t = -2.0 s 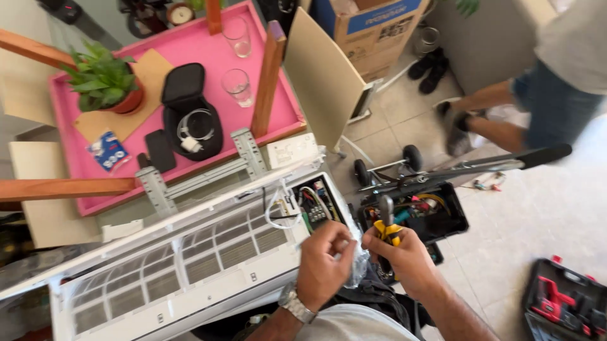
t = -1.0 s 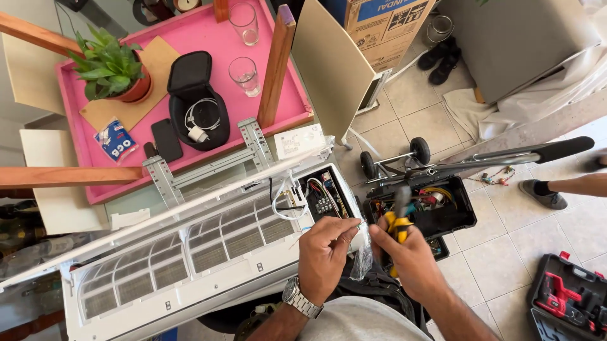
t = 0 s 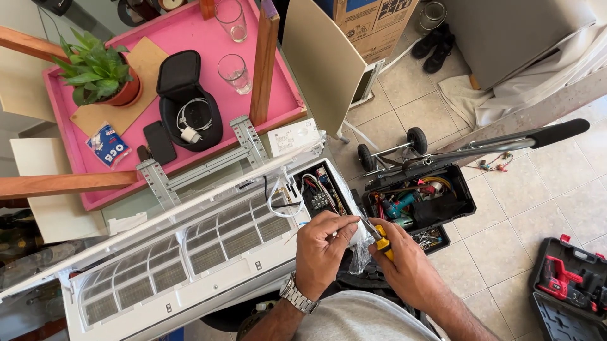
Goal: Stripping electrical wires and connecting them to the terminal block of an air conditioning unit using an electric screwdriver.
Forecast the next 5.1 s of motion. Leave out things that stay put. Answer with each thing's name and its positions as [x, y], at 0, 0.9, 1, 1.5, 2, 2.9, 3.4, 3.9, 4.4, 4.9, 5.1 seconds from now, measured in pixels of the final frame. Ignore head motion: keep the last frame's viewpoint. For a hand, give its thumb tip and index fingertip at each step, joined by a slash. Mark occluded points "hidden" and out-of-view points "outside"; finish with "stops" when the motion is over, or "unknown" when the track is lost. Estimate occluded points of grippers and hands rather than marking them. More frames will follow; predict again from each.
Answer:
yellow-handled cutting pliers: [378, 238] [393, 238] [393, 236] [411, 218] [401, 250] [353, 216] [367, 192] [377, 202] [384, 227] [384, 234] [384, 234]
multi-core electrical cable with coloured wire ends: [343, 230] [364, 222] [365, 221] [360, 220] [374, 236] [334, 238] [333, 231] [344, 236] [354, 234] stops
left hand: [357, 224]/[360, 217] [376, 216]/[380, 212] [377, 215]/[381, 210] [374, 217]/[377, 212] [376, 232]/[379, 231] [362, 273]/[371, 271] [365, 280]/[373, 271] [344, 215]/[346, 213] [359, 219]/[362, 217] stops
right hand: [373, 246]/[369, 222] [382, 238]/[378, 237] [381, 237]/[379, 237] [393, 228]/[386, 229] [395, 241]/[383, 238] [337, 242]/[329, 233] [333, 217]/[355, 216] [340, 221]/[362, 222] [377, 237]/[375, 217] [378, 242]/[379, 225] [378, 242]/[379, 226]

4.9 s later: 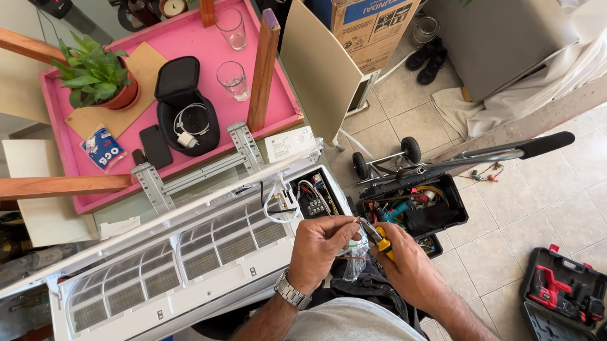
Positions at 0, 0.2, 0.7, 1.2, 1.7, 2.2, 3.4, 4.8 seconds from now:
yellow-handled cutting pliers: [379, 241] [379, 241] [404, 235] [407, 226] [403, 227] [403, 229] [447, 231] hidden
multi-core electrical cable with coloured wire ends: [353, 243] [352, 244] [384, 228] [372, 229] [370, 231] [371, 232] [347, 238] [313, 232]
left hand: [358, 225]/[362, 221] [359, 226]/[362, 221] [389, 215]/[391, 211] [385, 212]/[388, 213] [383, 214]/[386, 208] [383, 213]/[387, 208] [349, 219]/[353, 212] [301, 223]/[300, 221]
right hand: [374, 249]/[374, 232] [373, 249]/[375, 232] [390, 239]/[396, 239] [398, 233]/[397, 210] [404, 239]/[394, 205] [404, 239]/[394, 218] [441, 236]/[443, 228] [307, 264]/[291, 224]

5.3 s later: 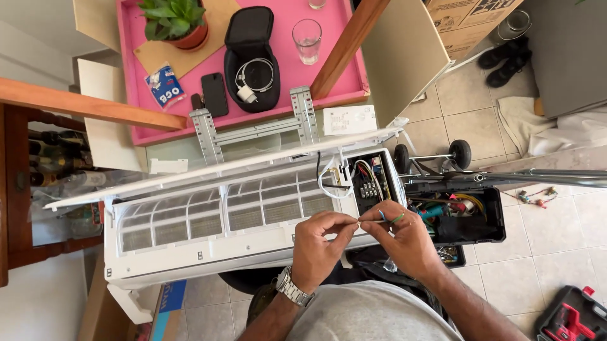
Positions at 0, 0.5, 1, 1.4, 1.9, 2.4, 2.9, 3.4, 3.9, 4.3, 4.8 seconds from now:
multi-core electrical cable with coloured wire ends: [381, 219] [379, 220] [383, 220] [378, 220] [379, 228] [378, 232] [377, 232] [376, 231] [367, 229] [360, 220] [364, 221]
left hand: [357, 224]/[357, 224] [346, 224]/[347, 224] [338, 230]/[335, 243] [355, 229]/[351, 229] [352, 246]/[358, 274] [352, 237]/[349, 239] [353, 241]/[345, 232] [342, 229]/[338, 257] [382, 228]/[372, 224] [353, 230]/[351, 228] [339, 230]/[341, 242]
right hand: [364, 222]/[363, 224] [361, 222]/[360, 227] [364, 222]/[363, 227] [361, 224]/[361, 222] [363, 226]/[364, 231] [363, 234]/[358, 231] [362, 231]/[358, 234] [360, 234]/[356, 234] [365, 230]/[359, 220] [350, 229]/[353, 227] [353, 225]/[352, 225]

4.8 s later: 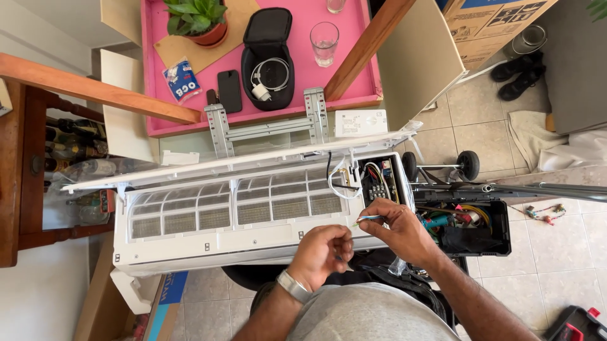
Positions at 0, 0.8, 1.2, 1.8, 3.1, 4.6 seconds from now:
multi-core electrical cable with coloured wire ends: [371, 219] [369, 212] [368, 212] [358, 213] [385, 197] [362, 219]
left hand: [346, 227]/[347, 239] [351, 221]/[352, 227] [349, 216]/[352, 227] [338, 201]/[344, 212] [346, 216]/[350, 223] [370, 219]/[372, 218]
right hand: [359, 223]/[359, 223] [360, 216]/[358, 221] [363, 218]/[361, 206] [352, 235]/[346, 230] [383, 207]/[379, 205] [379, 209]/[379, 213]

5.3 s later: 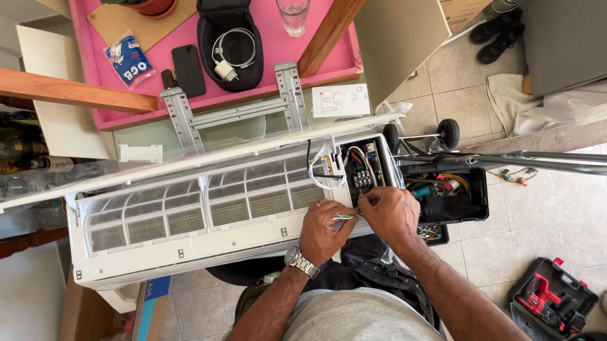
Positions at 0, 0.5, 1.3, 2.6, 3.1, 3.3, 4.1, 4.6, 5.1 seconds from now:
multi-core electrical cable with coloured wire ends: [347, 216] [347, 216] [347, 217] [355, 204] [358, 204] [369, 208] [364, 211] [369, 210] [370, 209]
dark Bosch electric screwdriver: hidden hidden hidden hidden hidden [444, 281] [476, 220] [386, 192] [377, 189]
left hand: [357, 216]/[359, 215] [357, 216]/[359, 215] [358, 217]/[358, 215] [364, 204]/[360, 205] [370, 199]/[368, 194] [374, 200]/[381, 195] [363, 206]/[365, 197] [363, 212]/[364, 194] [366, 213]/[364, 194]
right hand: [364, 197]/[365, 205] [363, 197]/[366, 205] [363, 198]/[363, 205] [373, 189]/[365, 198] [462, 252]/[458, 250] [452, 292]/[452, 281] [497, 241]/[481, 215] [396, 205]/[391, 179] [387, 202]/[379, 177]

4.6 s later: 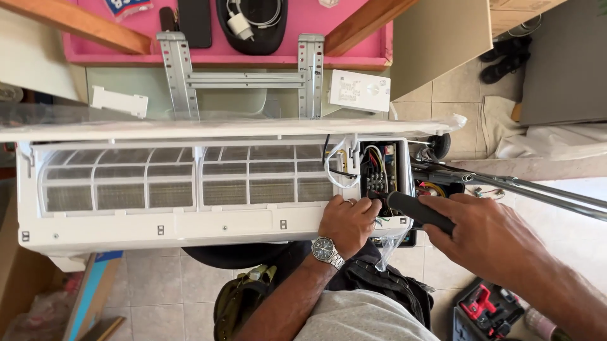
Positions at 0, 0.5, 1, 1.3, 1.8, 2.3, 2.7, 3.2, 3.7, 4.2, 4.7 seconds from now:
multi-core electrical cable with coloured wire ends: [379, 219] [380, 218] [381, 222] [380, 221] [379, 221] [379, 222] [378, 208] [390, 207] [396, 214] [392, 223] [396, 216]
dark Bosch electric screwdriver: [417, 210] [408, 206] [380, 187] [376, 188] [376, 188] [381, 192] [457, 229] [476, 249] [451, 204] [438, 203] [469, 198]
left hand: [372, 220]/[378, 201] [374, 221]/[377, 201] [374, 217]/[376, 203] [372, 217]/[375, 206] [371, 217]/[376, 204] [371, 219]/[376, 206] [386, 213]/[380, 204] [399, 224]/[392, 199] [402, 216]/[400, 205] [397, 228]/[399, 216] [385, 216]/[382, 212]
right hand: [428, 228]/[423, 196] [419, 222]/[411, 192] [398, 192]/[409, 200] [394, 192]/[403, 202] [392, 192]/[404, 205] [394, 194]/[406, 208] [474, 240]/[464, 249] [504, 267]/[465, 248] [408, 225]/[420, 221] [401, 221]/[414, 222] [429, 207]/[439, 205]

